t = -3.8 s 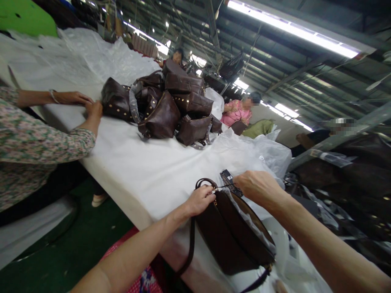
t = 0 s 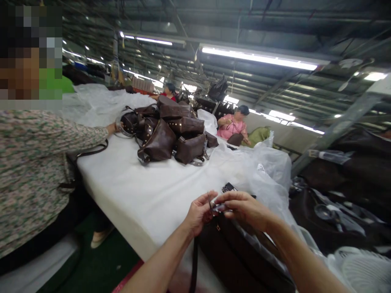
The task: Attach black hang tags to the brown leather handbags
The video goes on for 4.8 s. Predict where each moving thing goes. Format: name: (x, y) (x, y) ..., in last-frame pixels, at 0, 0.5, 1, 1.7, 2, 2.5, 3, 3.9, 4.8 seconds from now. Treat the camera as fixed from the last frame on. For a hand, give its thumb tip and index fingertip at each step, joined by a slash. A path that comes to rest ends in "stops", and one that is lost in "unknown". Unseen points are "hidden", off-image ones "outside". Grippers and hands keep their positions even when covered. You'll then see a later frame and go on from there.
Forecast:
brown leather handbag with gold charm: (235, 257) (244, 268) (239, 264) (242, 263) (241, 258) (247, 261) (261, 284) (249, 265) (246, 263)
black hang tag: (220, 207) (220, 193) (206, 201) (177, 193) (173, 264) (173, 264) outside outside outside
left hand: (217, 204)/(215, 194) (216, 203)/(218, 198) (205, 200)/(208, 200) (178, 195)/(177, 186) (167, 232)/(173, 225) (191, 227)/(195, 224) (197, 272)/(204, 232) (250, 231)/(239, 224) (312, 227)/(298, 237)
right hand: (224, 205)/(217, 202) (219, 192)/(220, 195) (207, 197)/(207, 200) (230, 228)/(226, 206) (234, 233)/(224, 204) (238, 230)/(238, 210) (232, 237)/(227, 219) outside/(370, 253) (382, 285)/(353, 259)

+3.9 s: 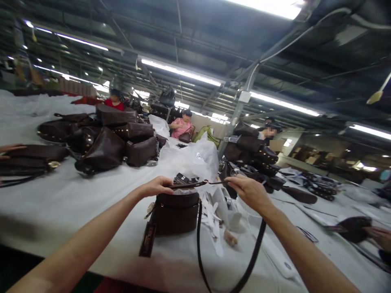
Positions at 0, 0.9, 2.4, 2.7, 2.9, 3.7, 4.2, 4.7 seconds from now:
black hang tag: (147, 241) (152, 249) (136, 245) (135, 246) (136, 248) (139, 250) (144, 252) (150, 254)
left hand: (175, 194)/(172, 193) (202, 177)/(199, 186) (171, 171)/(167, 178) unknown
right hand: (232, 182)/(226, 181) (238, 197)/(231, 191) (190, 190)/(189, 185) (193, 181)/(193, 184) (187, 175)/(187, 178) (200, 181)/(202, 188) (183, 183)/(185, 186) (179, 189)/(179, 184)

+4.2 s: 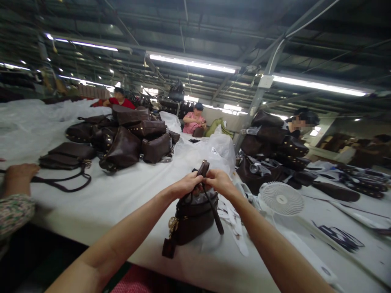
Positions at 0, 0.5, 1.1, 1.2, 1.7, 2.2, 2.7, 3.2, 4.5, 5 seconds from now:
brown leather handbag with gold charm: (195, 218) (198, 219) (195, 214) (196, 214) (196, 212) (196, 212) (197, 210) (195, 205) (191, 212) (185, 216)
black hang tag: (169, 248) (175, 251) (169, 246) (170, 244) (171, 240) (171, 238) (175, 237) (175, 228) (162, 240) (157, 242)
white paper strap tie: hidden hidden hidden hidden hidden hidden hidden (235, 205) hidden (198, 185)
left hand: (208, 177)/(205, 181) (199, 167)/(195, 173) (205, 177)/(202, 181) (206, 178)/(203, 182) (211, 182)/(205, 185) (205, 185)/(201, 182) (207, 183)/(198, 184) (193, 176)/(184, 175) (193, 178)/(188, 178) (196, 182)/(192, 182)
right hand: (201, 179)/(204, 182) (198, 186)/(198, 181) (208, 193)/(203, 193) (207, 191)/(206, 190) (203, 186)/(198, 170) (206, 180)/(203, 179) (204, 180)/(201, 175) (237, 199)/(234, 201) unknown

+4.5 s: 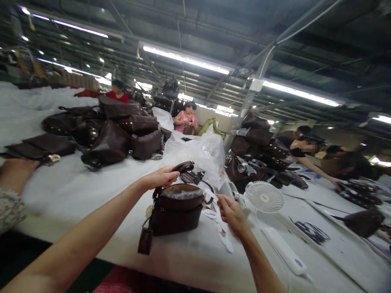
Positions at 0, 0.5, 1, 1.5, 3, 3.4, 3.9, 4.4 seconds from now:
black hang tag: (145, 241) (136, 243) (137, 236) (139, 239) (142, 237) (143, 235) (143, 237) (150, 234)
white paper strap tie: hidden (186, 184) (187, 191) (186, 195) (190, 184) (189, 185) (194, 163) (196, 173)
left hand: (181, 176)/(176, 177) (184, 181)/(180, 181) (187, 184)/(193, 169) (185, 171)/(186, 179) (186, 182)/(189, 183) (186, 180)/(187, 182) (192, 192)/(198, 179) (195, 185)/(201, 182)

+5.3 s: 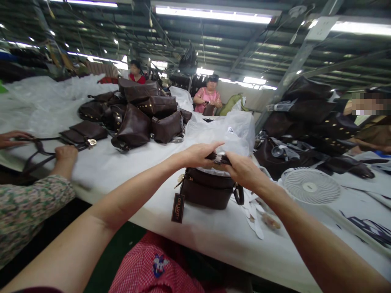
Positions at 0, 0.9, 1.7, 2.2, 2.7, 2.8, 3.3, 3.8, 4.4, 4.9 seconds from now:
brown leather handbag with gold charm: (208, 188) (214, 186) (210, 185) (210, 184) (213, 184) (213, 182) (215, 185) (215, 186) (207, 187) (206, 190)
white paper strap tie: (219, 159) (222, 167) hidden hidden hidden hidden hidden hidden hidden hidden
left hand: (214, 162)/(225, 144) (210, 188)/(209, 192) (213, 188)/(208, 194) (205, 182)/(205, 181) (212, 196)/(209, 183) (214, 198)/(211, 184) (216, 198)/(211, 188) (218, 165)/(221, 155) (209, 163)/(217, 158) (224, 186)/(225, 186)
right hand: (225, 163)/(225, 164) (224, 172)/(218, 169) (217, 181)/(212, 186) (212, 179)/(211, 185) (218, 175)/(209, 175) (224, 178)/(217, 172) (233, 157)/(229, 157) (222, 160)/(218, 153) (219, 188)/(223, 174) (231, 188)/(234, 183)

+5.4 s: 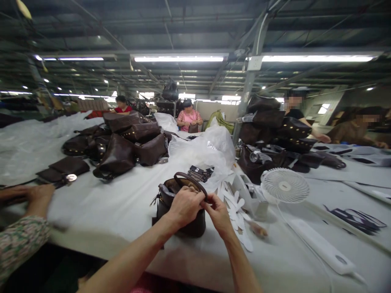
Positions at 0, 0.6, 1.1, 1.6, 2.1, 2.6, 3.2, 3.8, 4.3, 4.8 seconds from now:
brown leather handbag with gold charm: (182, 210) (180, 213) (185, 216) (198, 213) (187, 215) (187, 209) (191, 210) (194, 211) (191, 218) (185, 206)
black hang tag: (155, 221) (155, 221) (152, 244) (160, 248) (161, 250) (168, 243) (172, 242) (176, 243) (159, 244) (166, 240)
left hand: (203, 205)/(202, 202) (199, 199)/(199, 201) (184, 190)/(185, 193) (177, 198)/(176, 202) (179, 216)/(184, 202) (187, 214)/(191, 202) (190, 210)/(195, 209) (191, 209)/(194, 209) (185, 204)/(192, 203) (193, 220)/(191, 201)
right hand: (202, 200)/(202, 199) (193, 208)/(199, 200) (198, 210)/(203, 210) (220, 204)/(221, 199) (192, 206)/(194, 197) (189, 204)/(191, 205) (194, 212)/(191, 211) (198, 199)/(198, 199) (189, 200)/(199, 201) (183, 206)/(194, 211)

